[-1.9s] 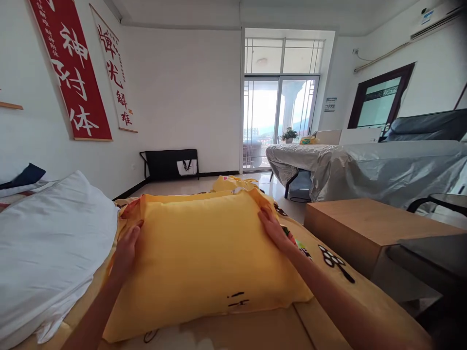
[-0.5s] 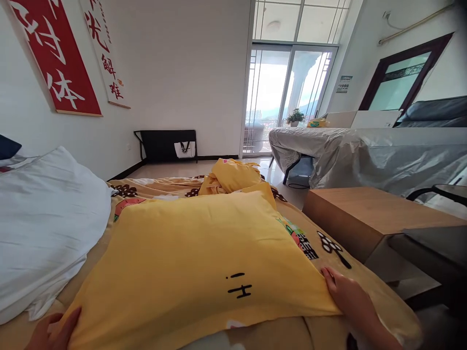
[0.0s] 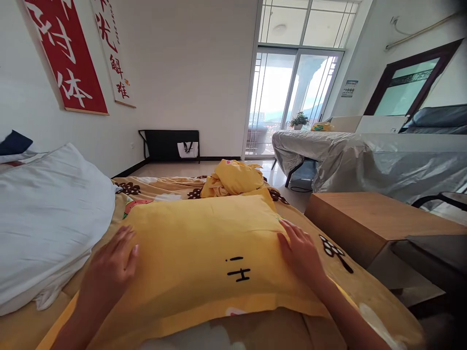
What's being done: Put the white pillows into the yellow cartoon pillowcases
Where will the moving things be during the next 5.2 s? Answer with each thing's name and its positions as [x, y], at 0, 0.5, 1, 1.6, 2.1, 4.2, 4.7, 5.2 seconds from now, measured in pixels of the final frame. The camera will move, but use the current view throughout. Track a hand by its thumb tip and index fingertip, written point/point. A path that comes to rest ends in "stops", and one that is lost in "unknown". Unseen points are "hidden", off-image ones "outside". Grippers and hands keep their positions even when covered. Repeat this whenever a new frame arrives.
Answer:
right hand: [280, 235]/[277, 224] [215, 234]/[213, 222] [215, 235]/[213, 222] [215, 236]/[213, 224] [225, 231]/[226, 217] [294, 282]/[297, 256] [277, 268]/[282, 246] [228, 205]/[224, 194]

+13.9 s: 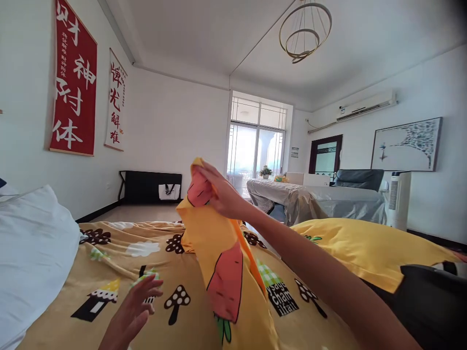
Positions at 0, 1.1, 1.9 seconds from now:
yellow carrot-print pillowcase: [226, 267] [209, 304] [223, 284]
left hand: [147, 302]/[150, 278] [147, 268]/[144, 275] [138, 259]/[135, 258]

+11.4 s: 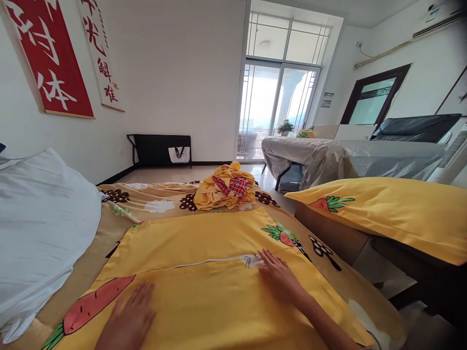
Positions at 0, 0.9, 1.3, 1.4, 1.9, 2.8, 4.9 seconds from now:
left hand: [151, 310]/[154, 286] [150, 243]/[146, 235] [194, 231]/[193, 225] [183, 229]/[181, 223] [146, 231]/[143, 226] [188, 226]/[186, 221] unknown
right hand: [261, 268]/[258, 253] [251, 226]/[254, 220] [209, 228]/[207, 221] [220, 223]/[220, 218] [253, 217]/[257, 211] [228, 221]/[228, 216] [308, 284]/[304, 265]

